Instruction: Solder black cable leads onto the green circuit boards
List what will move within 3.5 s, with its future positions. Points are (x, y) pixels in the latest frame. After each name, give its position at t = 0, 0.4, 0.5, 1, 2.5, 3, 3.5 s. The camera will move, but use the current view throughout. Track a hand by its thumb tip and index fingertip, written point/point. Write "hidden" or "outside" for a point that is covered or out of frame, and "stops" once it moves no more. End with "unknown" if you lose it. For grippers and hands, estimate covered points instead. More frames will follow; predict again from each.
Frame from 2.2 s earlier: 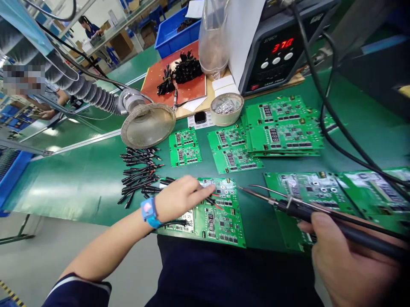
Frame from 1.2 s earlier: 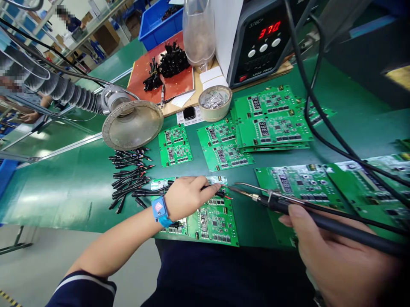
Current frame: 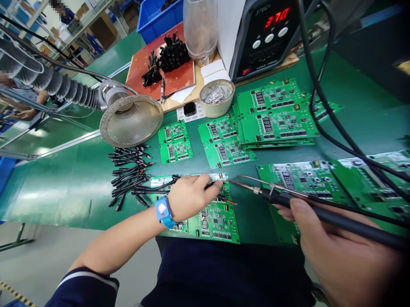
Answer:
black soldering iron: (305, 208) (302, 208) (302, 207) (306, 208) hidden hidden (342, 259)
left hand: (213, 188)/(220, 181) (214, 188)/(220, 181) (213, 187)/(220, 180) (212, 186)/(220, 180) (219, 187)/(220, 183) (214, 189)/(220, 181) (224, 221)/(220, 208)

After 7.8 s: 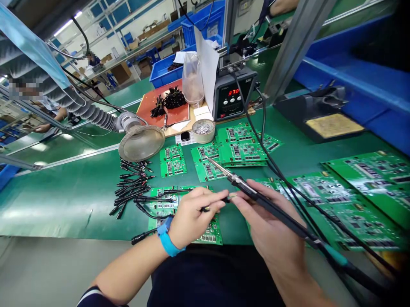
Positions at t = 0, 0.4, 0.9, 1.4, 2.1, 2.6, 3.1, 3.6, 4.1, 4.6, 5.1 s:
black soldering iron: (272, 209) (271, 214) (272, 206) (272, 222) (270, 223) (270, 220) (268, 219) (276, 220) (269, 217) (267, 216) (278, 217)
black cable lead: (210, 206) (213, 209) (175, 182) (192, 203) (191, 204) (191, 204) (190, 204) (190, 204) (188, 202) stops
left hand: (223, 204)/(230, 192) (227, 201)/(230, 193) (191, 182)/(191, 173) (209, 207)/(209, 202) (209, 207)/(209, 203) (210, 208)/(209, 203) (205, 212)/(211, 204) (204, 211)/(209, 207) (206, 206)/(207, 202) (204, 205)/(208, 198) (204, 203)/(207, 198)
right hand: (236, 199)/(247, 181) (235, 196)/(248, 187) (247, 200)/(258, 189) (255, 217)/(261, 222) (251, 218)/(257, 221) (253, 216)/(259, 217) (252, 214)/(257, 219) (260, 214)/(266, 215) (251, 211)/(255, 212) (252, 209)/(256, 218) unknown

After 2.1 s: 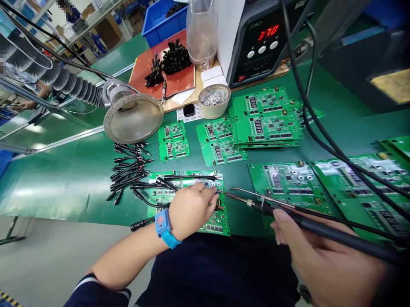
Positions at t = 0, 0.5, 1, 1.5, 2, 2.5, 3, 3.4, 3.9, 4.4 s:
black soldering iron: (300, 220) (299, 216) (299, 216) (308, 215) (299, 213) (298, 211) (317, 215) (340, 219) (302, 225) (304, 228)
black cable lead: (195, 193) (195, 192) (194, 192) (194, 192) (192, 190) (191, 188) (190, 187) (192, 187) (186, 194) (186, 194)
left hand: (217, 196)/(216, 190) (218, 197)/(216, 190) (211, 200)/(218, 191) (211, 200)/(215, 194) (213, 195)/(214, 189) (211, 193)/(215, 185) (210, 191)/(214, 185) (193, 190)/(202, 184) (249, 219)/(255, 206) (247, 221)/(255, 208)
right hand: (274, 213)/(281, 215) (274, 209)/(282, 210) (275, 208)/(280, 212) (285, 208)/(292, 208) (275, 204)/(278, 204) (276, 203)/(279, 211) unknown

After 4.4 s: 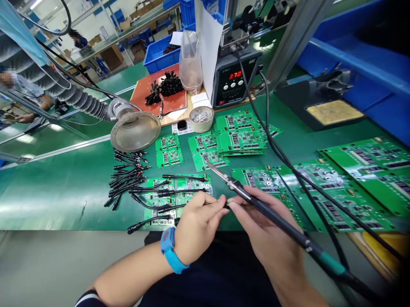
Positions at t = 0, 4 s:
black cable lead: (218, 206) (193, 222)
left hand: (228, 209)/(234, 200) (209, 225)/(211, 217)

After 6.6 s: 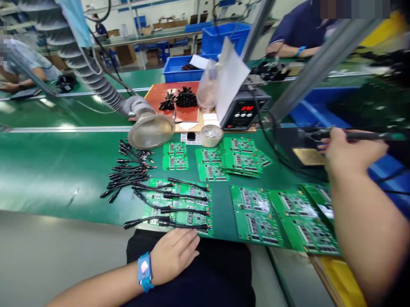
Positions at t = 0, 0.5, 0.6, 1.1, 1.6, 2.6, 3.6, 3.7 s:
black soldering iron: (349, 136) hidden hidden hidden (329, 139) stops
green circuit board panel: (178, 206) (178, 206) (178, 206) (178, 206) (178, 206) (178, 206) (210, 209) (211, 208)
black cable lead: (189, 183) (189, 183) (186, 185) (224, 195) (218, 199) (218, 199) hidden hidden
black cable lead: (186, 210) (186, 210) (181, 208) (222, 210) (217, 211) (217, 211) hidden hidden
black cable lead: (186, 197) (186, 197) (183, 196) (222, 202) (215, 204) (215, 204) hidden hidden
black cable lead: (184, 226) (197, 223) (201, 222) (219, 219) (218, 221) (218, 221) hidden hidden
bunch of black cable leads: (152, 205) (152, 205) (152, 205) (152, 205) (152, 205) (197, 191) (237, 204) (235, 205)
left hand: (199, 256)/(201, 241) (202, 242)/(198, 224) (197, 236)/(198, 227) (198, 237)/(200, 219) (168, 246)/(173, 232) (159, 227)/(161, 209) (198, 201)/(182, 179) (204, 201)/(193, 184)
right hand: (346, 122)/(332, 129) (181, 211)/(183, 173) (170, 212)/(167, 176) (234, 206)/(235, 191) unknown

